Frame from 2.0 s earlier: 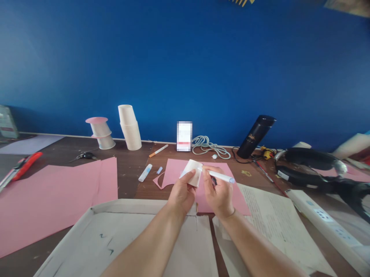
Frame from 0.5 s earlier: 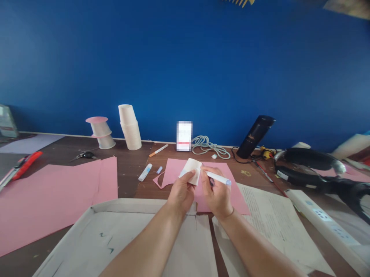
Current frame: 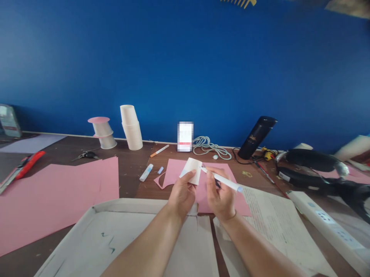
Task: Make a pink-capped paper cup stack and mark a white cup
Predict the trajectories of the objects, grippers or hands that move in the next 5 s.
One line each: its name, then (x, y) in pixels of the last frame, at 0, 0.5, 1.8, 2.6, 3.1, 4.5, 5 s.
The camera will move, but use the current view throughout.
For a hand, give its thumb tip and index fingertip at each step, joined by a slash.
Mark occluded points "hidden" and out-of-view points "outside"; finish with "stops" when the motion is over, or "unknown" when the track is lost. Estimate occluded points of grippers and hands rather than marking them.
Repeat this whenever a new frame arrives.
left hand: (196, 170)/(193, 166) (198, 172)/(196, 166) (200, 173)/(201, 169) (199, 172)/(199, 168) (199, 172)/(198, 167) (196, 171)/(195, 167) (195, 170)/(192, 165)

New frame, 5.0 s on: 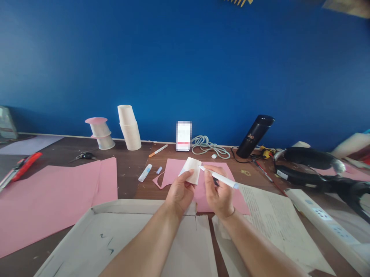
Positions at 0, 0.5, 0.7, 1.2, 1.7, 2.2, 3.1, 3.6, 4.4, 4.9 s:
left hand: (194, 169)/(191, 165) (196, 171)/(194, 166) (196, 172)/(195, 167) (197, 172)/(196, 166) (197, 172)/(195, 165) (197, 173)/(195, 167) (197, 172)/(195, 167) (193, 169)/(191, 166) (199, 172)/(198, 164) (199, 172)/(200, 163)

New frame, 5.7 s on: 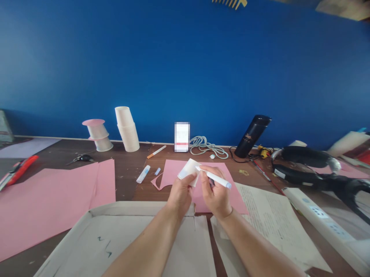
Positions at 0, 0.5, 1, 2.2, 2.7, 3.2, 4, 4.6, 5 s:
white paper cup: (190, 171) (190, 171) (190, 171) (188, 170) (188, 169) (191, 170) (196, 170) (204, 166) (202, 166)
left hand: (196, 173)/(196, 164) (196, 172)/(194, 165) (195, 172)/(192, 165) (192, 170)/(190, 166) (191, 169)/(191, 165) (189, 173)/(191, 165) (194, 184)/(197, 162) (197, 174)/(198, 172) (197, 174)/(196, 174)
right hand: (203, 174)/(200, 167) (204, 174)/(200, 168) (204, 174)/(200, 168) (206, 174)/(203, 165) (209, 170)/(208, 160) (203, 171)/(207, 160) (206, 169)/(208, 160) (213, 165)/(214, 159) (212, 167)/(212, 160)

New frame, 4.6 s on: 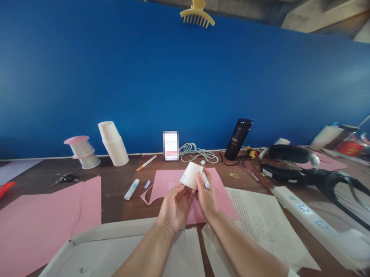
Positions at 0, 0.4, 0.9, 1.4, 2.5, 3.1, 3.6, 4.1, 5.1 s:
white paper cup: (191, 175) (190, 175) (181, 171) stops
white marker with lavender end: (205, 180) (204, 180) (200, 194) (199, 188) (198, 186) (200, 186) (200, 186) (200, 186) (204, 185)
left hand: (184, 185)/(185, 183) (184, 185)/(184, 184) (179, 180)/(180, 179) (179, 180)/(182, 178) (181, 180)/(184, 179) (180, 180)/(183, 179) stops
right hand: (200, 174)/(202, 167) (199, 175)/(200, 167) (192, 188)/(190, 173) (190, 187)/(187, 179) (189, 185)/(186, 179) (190, 184)/(187, 180) (190, 184)/(187, 180) (189, 184)/(187, 180) (192, 184)/(190, 179)

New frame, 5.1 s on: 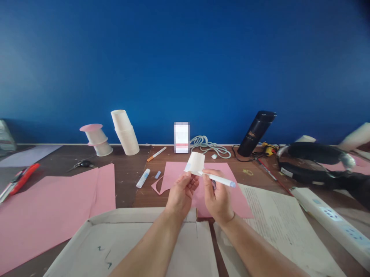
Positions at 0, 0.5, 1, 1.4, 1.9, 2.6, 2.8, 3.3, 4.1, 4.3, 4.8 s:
white paper cup: (195, 163) (195, 164) (195, 163) (195, 163) (193, 163) (194, 163) (194, 163) (193, 163) (205, 167) (205, 167) (195, 163)
white marker with lavender end: (219, 179) (223, 179) (215, 180) (219, 182) (218, 180) (220, 180) (218, 180) (223, 181) (221, 173) (221, 173) (226, 174)
left hand: (191, 173)/(191, 173) (190, 173)/(190, 174) (192, 173)/(194, 173) (190, 173)/(192, 173) (188, 173)/(189, 173) (188, 173)/(189, 172) (188, 173)/(189, 172) (187, 173)/(188, 172) (201, 178)/(202, 176) (202, 178)/(203, 176) (194, 174)/(195, 174)
right hand: (206, 177)/(203, 172) (209, 177)/(205, 171) (203, 178)/(200, 173) (205, 178)/(202, 171) (204, 177)/(201, 173) (205, 177)/(203, 173) (204, 177)/(201, 174) (210, 175)/(208, 168) (209, 166)/(208, 165) (208, 168)/(207, 165) (221, 167)/(222, 159)

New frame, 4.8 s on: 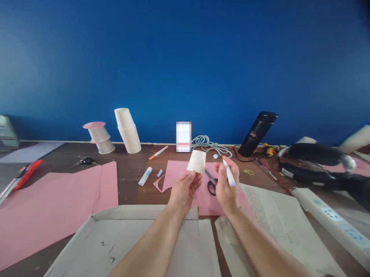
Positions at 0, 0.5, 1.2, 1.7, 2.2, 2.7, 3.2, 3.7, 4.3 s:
white marker with lavender end: (228, 173) (221, 178) (220, 178) (217, 178) (222, 177) stops
right hand: (223, 166)/(224, 158) (208, 175)/(205, 171) stops

